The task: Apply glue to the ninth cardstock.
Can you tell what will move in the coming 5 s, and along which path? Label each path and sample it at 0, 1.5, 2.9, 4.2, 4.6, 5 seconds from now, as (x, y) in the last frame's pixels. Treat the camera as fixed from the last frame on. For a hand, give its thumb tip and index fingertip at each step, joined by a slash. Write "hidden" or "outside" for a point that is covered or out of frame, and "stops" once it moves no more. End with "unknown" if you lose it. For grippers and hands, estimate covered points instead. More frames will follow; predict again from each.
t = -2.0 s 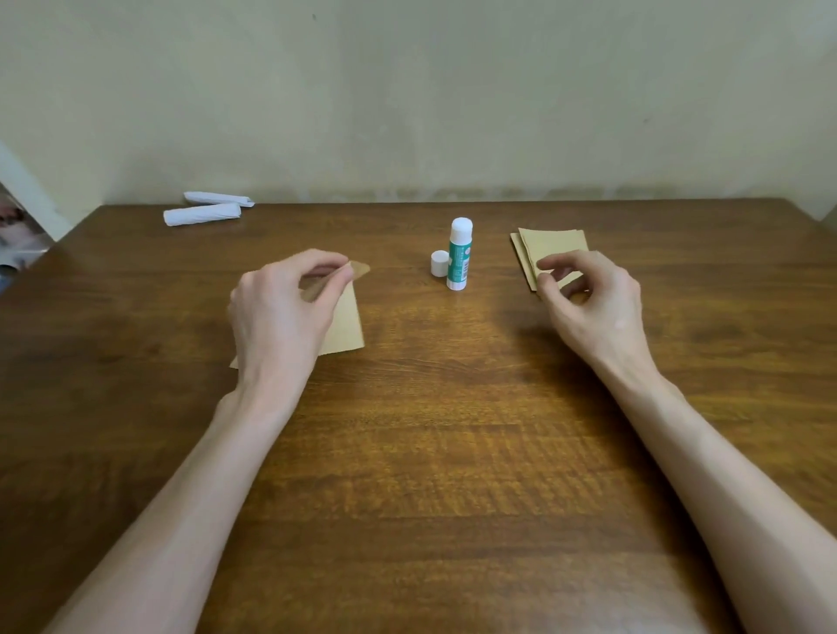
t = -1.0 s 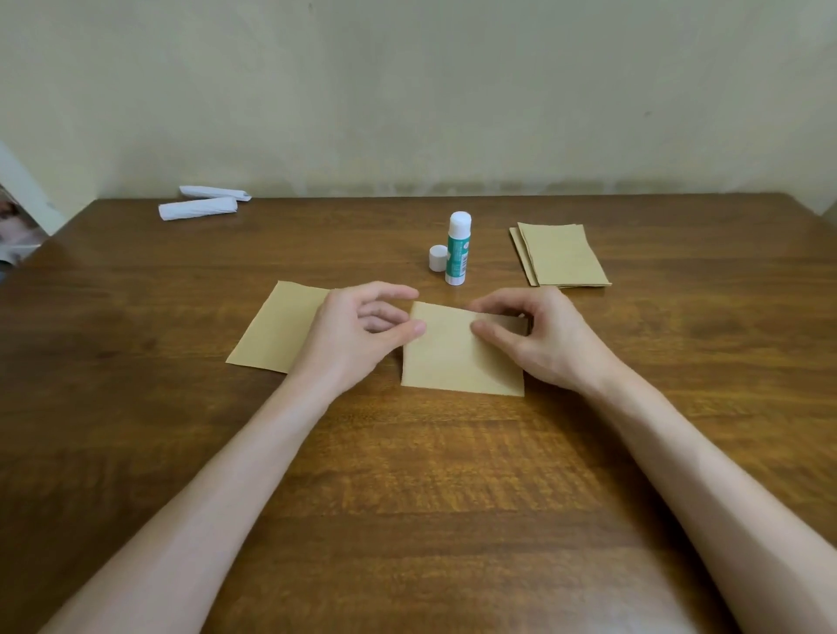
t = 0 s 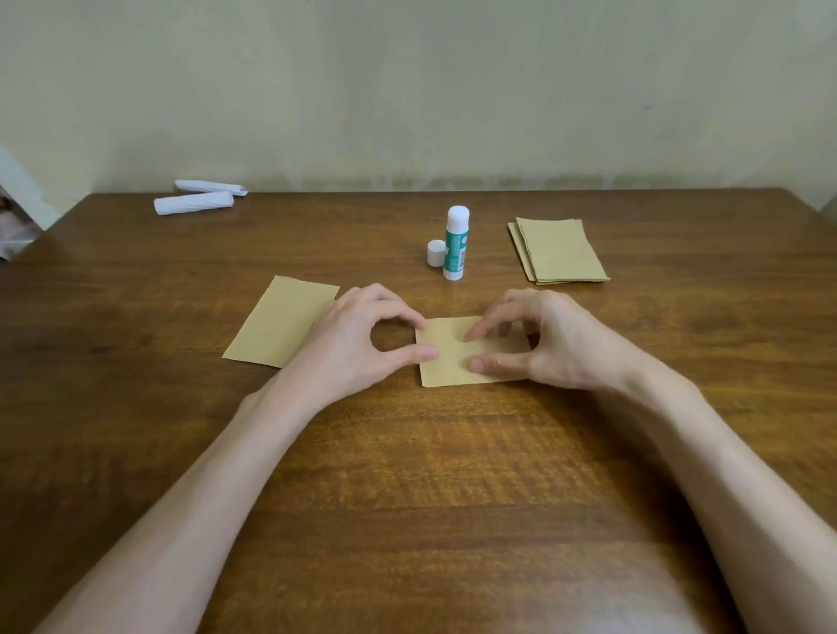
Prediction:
green and white glue stick: (455, 243) (472, 286) (428, 321) (425, 315) (430, 318) (430, 310)
left hand: (440, 349)/(429, 327) (442, 363)/(430, 322) (443, 371)/(427, 310) (443, 371)/(423, 308) (440, 379)/(424, 310) (439, 379)/(424, 309)
right hand: (474, 362)/(470, 338) (463, 301)/(462, 291) (423, 341)/(421, 316) (421, 333)/(421, 318) (429, 339)/(433, 324) (436, 330)/(433, 314)

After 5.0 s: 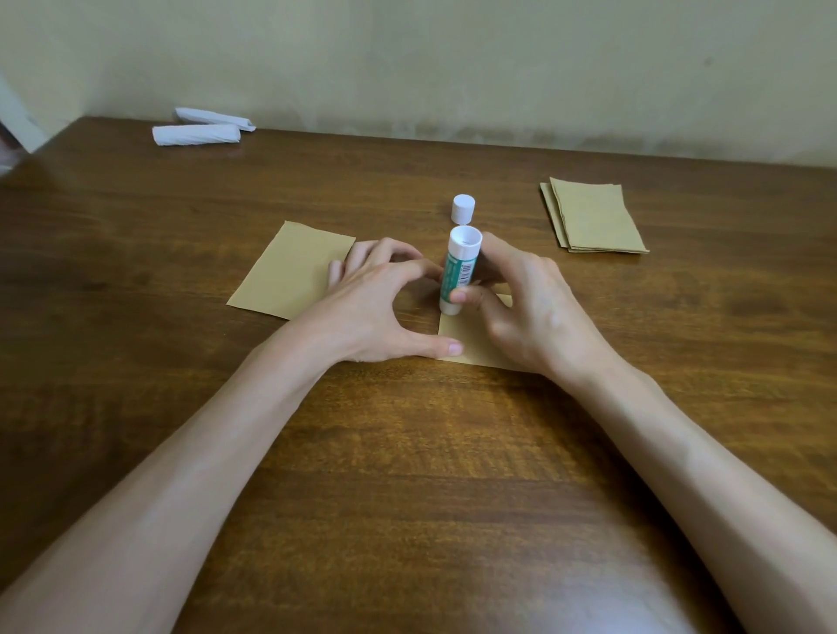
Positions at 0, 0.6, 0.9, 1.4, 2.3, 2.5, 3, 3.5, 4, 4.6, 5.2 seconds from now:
green and white glue stick: (458, 269) (461, 259) (466, 252) (498, 230) (476, 264) (476, 258) (518, 221) (462, 282) (460, 272) (462, 255) (482, 235)
left hand: (461, 345)/(447, 269) (461, 346)/(447, 267) (461, 346)/(445, 268) (470, 344)/(456, 273) (470, 342)/(459, 282) (468, 342)/(456, 277) (468, 344)/(458, 282) (469, 342)/(450, 268) stops
right hand: (461, 292)/(459, 274) (461, 278)/(461, 252) (463, 271)/(469, 251) (481, 248)/(499, 209) (473, 287)/(479, 266) (472, 281)/(481, 261) (494, 243)/(510, 222) (460, 306)/(454, 284) (452, 298)/(463, 273) (455, 276)/(463, 249) (471, 254)/(481, 229)

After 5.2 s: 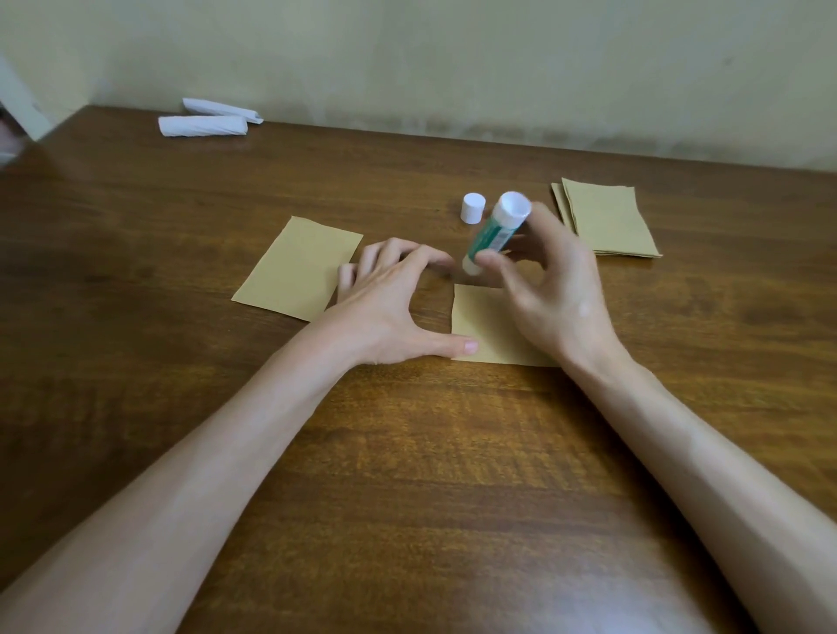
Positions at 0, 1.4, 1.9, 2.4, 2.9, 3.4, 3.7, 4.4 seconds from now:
green and white glue stick: (493, 234) (469, 256) (523, 240) (493, 279) (494, 280) (493, 268) (491, 259) (502, 283)
left hand: (477, 344)/(459, 262) (477, 343)/(454, 254) (476, 345)/(466, 265) (479, 344)/(470, 287) stops
right hand: (481, 254)/(492, 228) (461, 277)/(477, 251) (503, 259)/(518, 235) (476, 298)/(479, 273) (483, 299)/(492, 267) (487, 286)/(498, 259) (482, 276)/(502, 256) (486, 305)/(501, 274)

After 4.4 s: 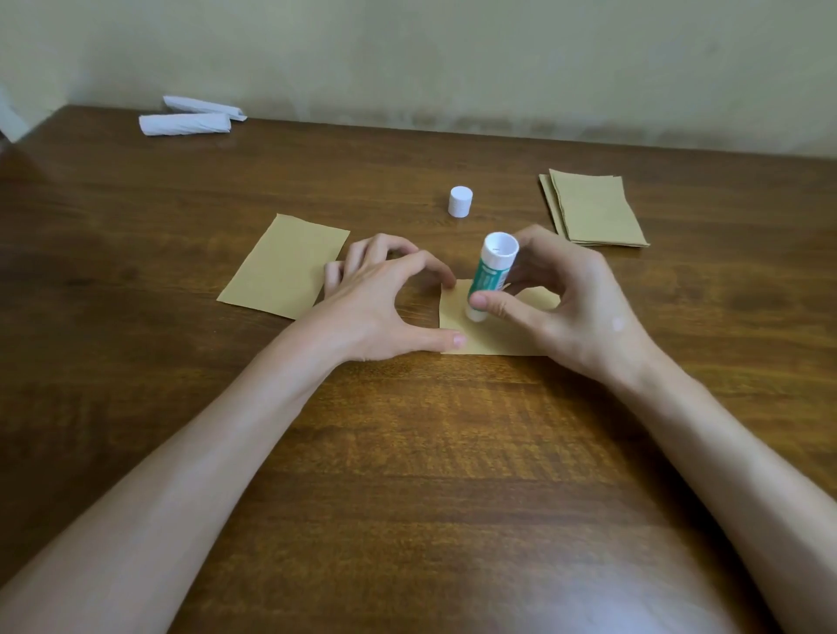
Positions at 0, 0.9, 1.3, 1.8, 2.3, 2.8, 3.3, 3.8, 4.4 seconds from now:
green and white glue stick: (490, 276) (491, 265) (489, 254) (491, 246) (522, 246) (505, 275) (511, 267) (506, 254) (511, 237)
right hand: (475, 299)/(490, 267) (484, 283)/(493, 262) (472, 275)/(497, 253) (477, 264)/(503, 245) (503, 263)/(514, 239) (491, 301)/(509, 275) (500, 290)/(506, 267) (476, 274)/(522, 252) (488, 249)/(520, 234)

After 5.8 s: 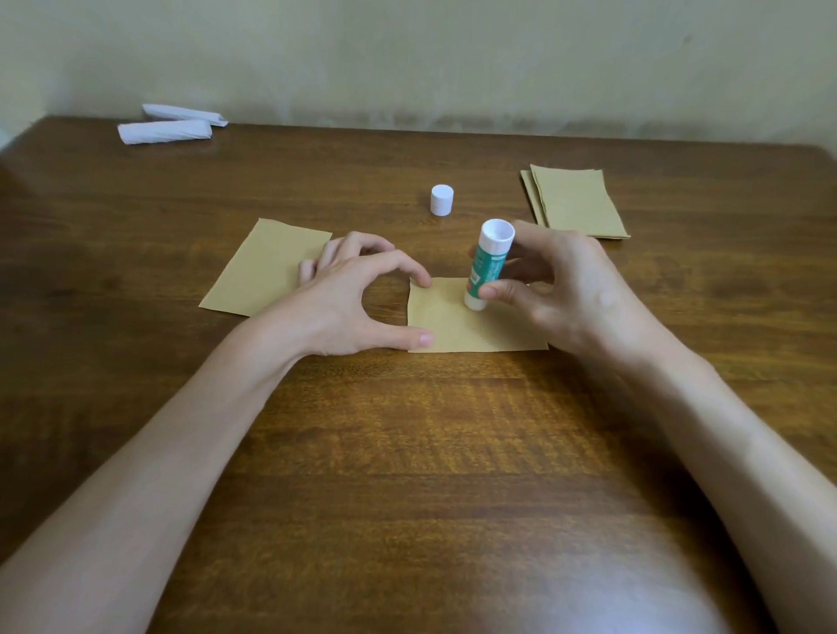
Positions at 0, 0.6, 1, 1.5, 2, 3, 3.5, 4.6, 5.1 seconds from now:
tan cardstock sheet: (473, 314) (474, 314) (473, 314) (473, 315) (473, 316) (465, 308) stops
green and white glue stick: (487, 264) (483, 249) (487, 242) (455, 256) (440, 264) (509, 227) (484, 264) (482, 258) (479, 248)
right hand: (481, 287)/(482, 261) (459, 269)/(499, 247) (467, 258)/(497, 236) (446, 282)/(445, 256) (429, 288)/(436, 258) (487, 243)/(500, 216) (465, 290)/(487, 259) (478, 285)/(480, 262) (461, 277)/(487, 249)

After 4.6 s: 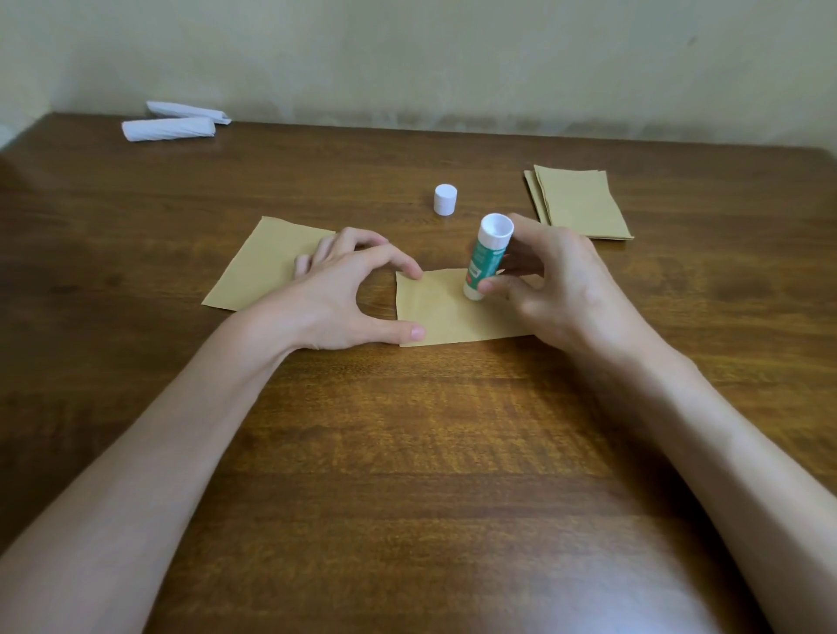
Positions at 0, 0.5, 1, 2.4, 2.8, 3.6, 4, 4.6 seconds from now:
green and white glue stick: (485, 258) (483, 248) (476, 241) (491, 262) (495, 261) (492, 251) (493, 246) (495, 233)
right hand: (481, 285)/(483, 261) (464, 277)/(490, 249) (449, 268)/(486, 240) (474, 294)/(490, 262) (487, 291)/(486, 269) (471, 280)/(497, 256) (482, 272)/(486, 246) (474, 257)/(492, 234)

